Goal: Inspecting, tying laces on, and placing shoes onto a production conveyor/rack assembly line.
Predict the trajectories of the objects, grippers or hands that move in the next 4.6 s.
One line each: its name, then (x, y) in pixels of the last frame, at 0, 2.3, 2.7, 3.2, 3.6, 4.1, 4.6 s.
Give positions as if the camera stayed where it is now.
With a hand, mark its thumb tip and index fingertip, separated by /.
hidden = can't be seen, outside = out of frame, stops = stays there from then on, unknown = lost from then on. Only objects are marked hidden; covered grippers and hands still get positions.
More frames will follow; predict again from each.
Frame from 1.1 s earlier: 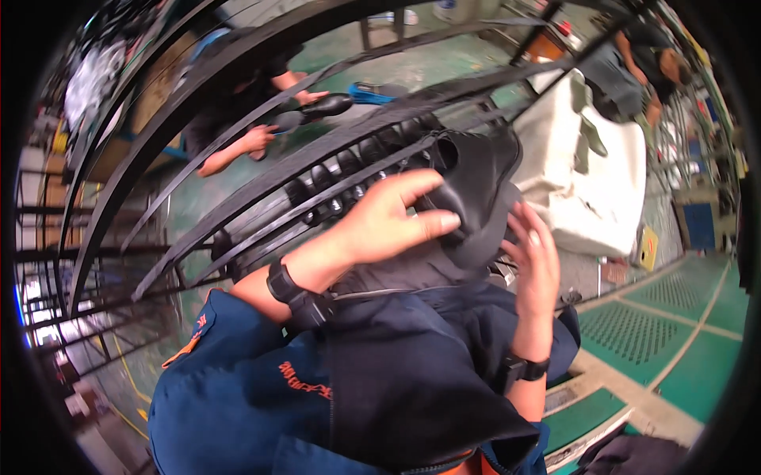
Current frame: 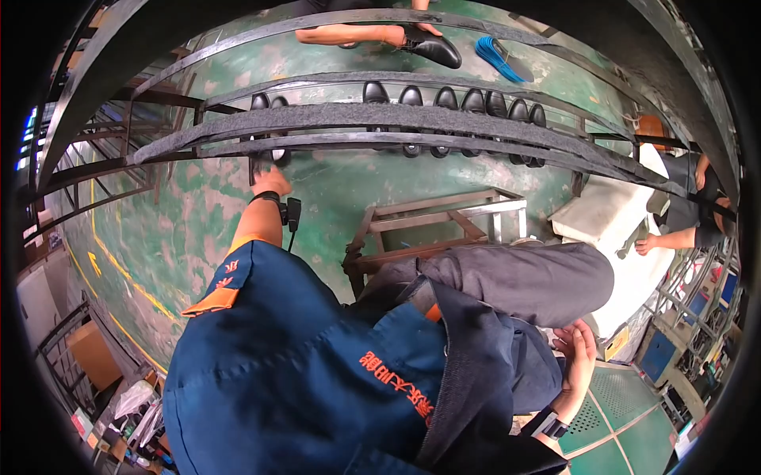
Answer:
black leather shoe: (260, 137) (328, 127) hidden hidden hidden hidden hidden
black leather shoe: hidden hidden (545, 460) (538, 389) (521, 353) (521, 335) (527, 351)
olive green shoe last: hidden hidden outside (525, 336) hidden hidden hidden
left hand: (287, 183)/(279, 174) (601, 355)/(604, 356) (547, 464)/(576, 429) (543, 395)/(555, 362) (550, 337)/(538, 352) (586, 329)/(583, 319) (590, 351)/(582, 354)
right hand: (579, 330)/(574, 320) (604, 414)/(600, 393) (561, 473)/(577, 442) (572, 408)/(583, 382) (555, 370)/(556, 359) (580, 345)/(580, 329) (582, 368)/(584, 346)

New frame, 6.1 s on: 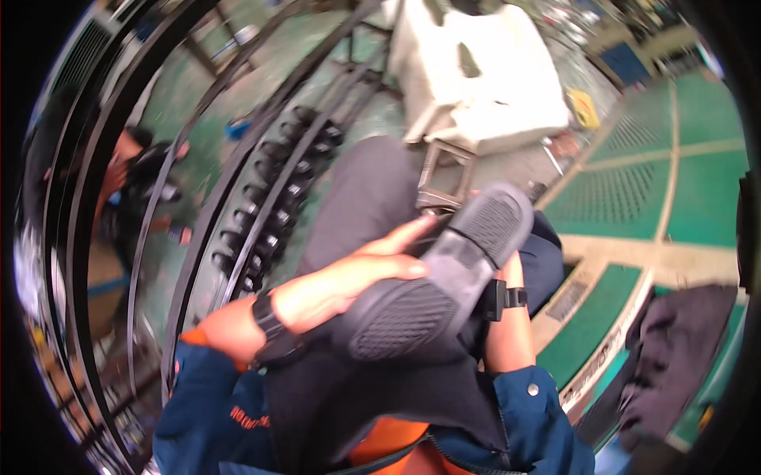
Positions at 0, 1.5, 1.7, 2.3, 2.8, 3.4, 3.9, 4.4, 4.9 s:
black leather shoe: (440, 273) (361, 101) (277, 106) hidden hidden hidden hidden (280, 106) (280, 106)
black leather shoe: hidden hidden hidden hidden (630, 381) (607, 394) (625, 411) (470, 259) (389, 217)
left hand: (419, 271)/(430, 223) (378, 111)/(375, 100) (318, 135)/(319, 126) (365, 124)/(371, 116) (410, 127)/(407, 117) (401, 119)/(399, 113) (560, 292)/(582, 281) (465, 238)/(470, 253) (434, 140)/(440, 153)
right hand: (489, 201)/(473, 195) (498, 153)/(475, 146) (496, 158)/(475, 152) (638, 186)/(619, 170) (637, 375)/(635, 387) (602, 398)/(613, 404) (638, 427)/(642, 398) (538, 211)/(525, 204) (448, 169)/(437, 165)

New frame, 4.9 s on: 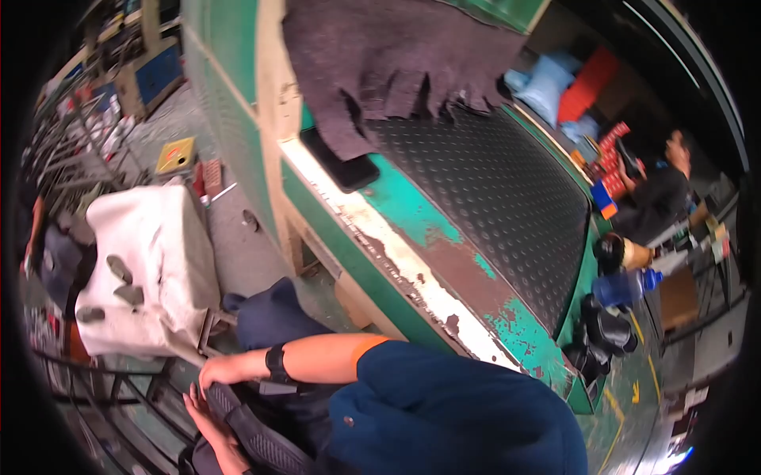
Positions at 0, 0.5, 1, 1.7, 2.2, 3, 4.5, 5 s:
black leather shoe: (256, 433) (250, 430) (240, 432) (247, 455) outside outside hidden hidden
olive green shoe last: hidden hidden hidden hidden (180, 317) (117, 300) stops
left hand: (187, 394)/(199, 379) (216, 389)/(211, 376) (221, 422)/(214, 416) (252, 464)/(262, 443) outside outside outside (183, 458)/(184, 453)
right hand: (207, 386)/(207, 391) (204, 414)/(208, 414) (189, 376)/(194, 393) (219, 349)/(220, 359) (170, 348)/(164, 355) (216, 461)/(216, 460) (484, 140)/(488, 130) (489, 121)/(505, 120)

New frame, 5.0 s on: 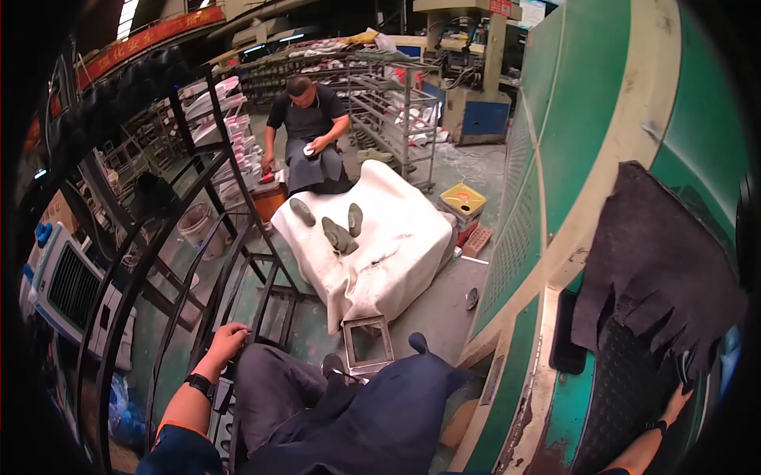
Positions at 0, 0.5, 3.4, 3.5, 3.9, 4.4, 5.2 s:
black leather shoe: (686, 368) (684, 371) (331, 406) (331, 406) (317, 407) (321, 398) (301, 398)
left hand: (244, 336)/(249, 336) (258, 338)/(260, 334) (313, 381)/(316, 370) (315, 371)/(318, 359) (322, 347)/(340, 354) (312, 351)/(335, 346) (264, 369)/(290, 351)
right hand: (684, 379)/(694, 386) (698, 381)/(697, 377) (356, 349)/(344, 352) (352, 350)/(341, 352) (329, 358)/(319, 360) (352, 344)/(337, 347) (340, 337)/(326, 333)

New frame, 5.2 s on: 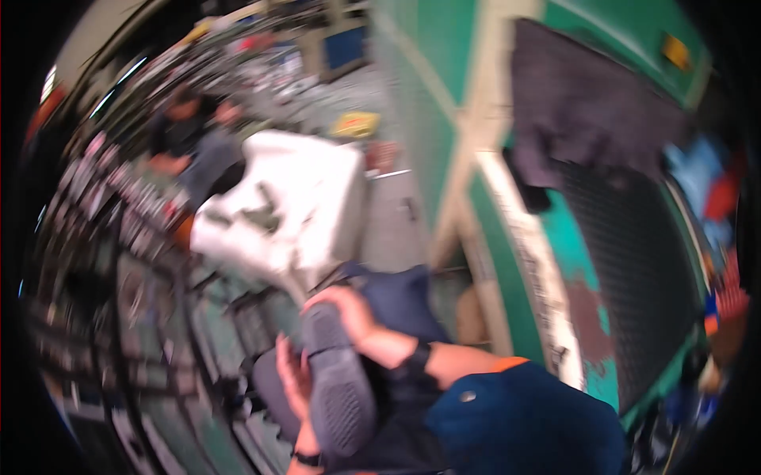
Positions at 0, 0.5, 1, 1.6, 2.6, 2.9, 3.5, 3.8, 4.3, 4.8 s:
black leather shoe: (335, 380) (292, 399) (247, 419) (272, 447) (250, 403) (254, 417) (253, 433) (249, 431) (242, 425) (231, 416)
olive green shoe last: hidden (358, 343) (300, 216) (270, 212) stops
left hand: (286, 377)/(294, 344) (282, 437)/(287, 376) (274, 468)/(218, 422) (286, 451)/(279, 441) (317, 453)/(300, 455) (318, 453)/(298, 457) (286, 426)/(273, 419) (271, 406)/(263, 401) (260, 405)/(258, 399) (188, 341)/(182, 327)
right hand: (328, 300)/(314, 305) (352, 315)/(344, 329) (290, 253)/(283, 258) (270, 417)/(271, 416) (274, 408)/(267, 394) (272, 408)/(270, 398) (313, 402)/(298, 390) (354, 357)/(342, 340) (413, 301)/(399, 288) (446, 306)/(430, 289)

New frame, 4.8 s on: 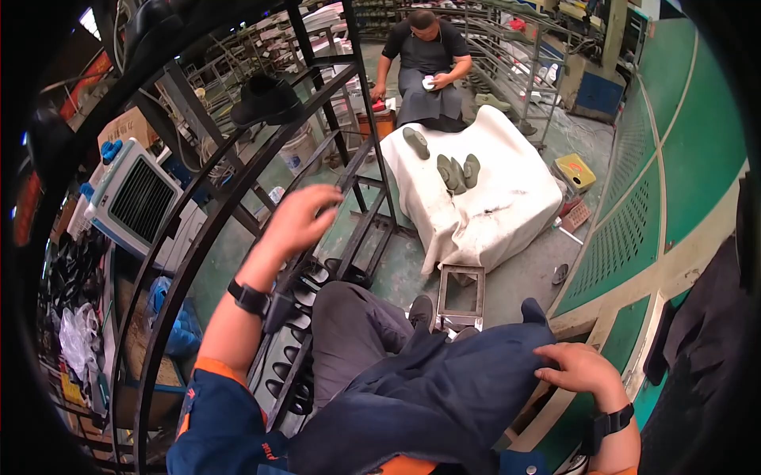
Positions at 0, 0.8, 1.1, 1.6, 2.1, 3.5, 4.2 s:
left hand: (332, 213)/(336, 199) (286, 136)/(293, 118) unknown
right hand: (540, 376)/(540, 352) (516, 377)/(515, 354) (517, 372)/(518, 350) (514, 375)/(515, 352) (518, 379)/(518, 355) stops

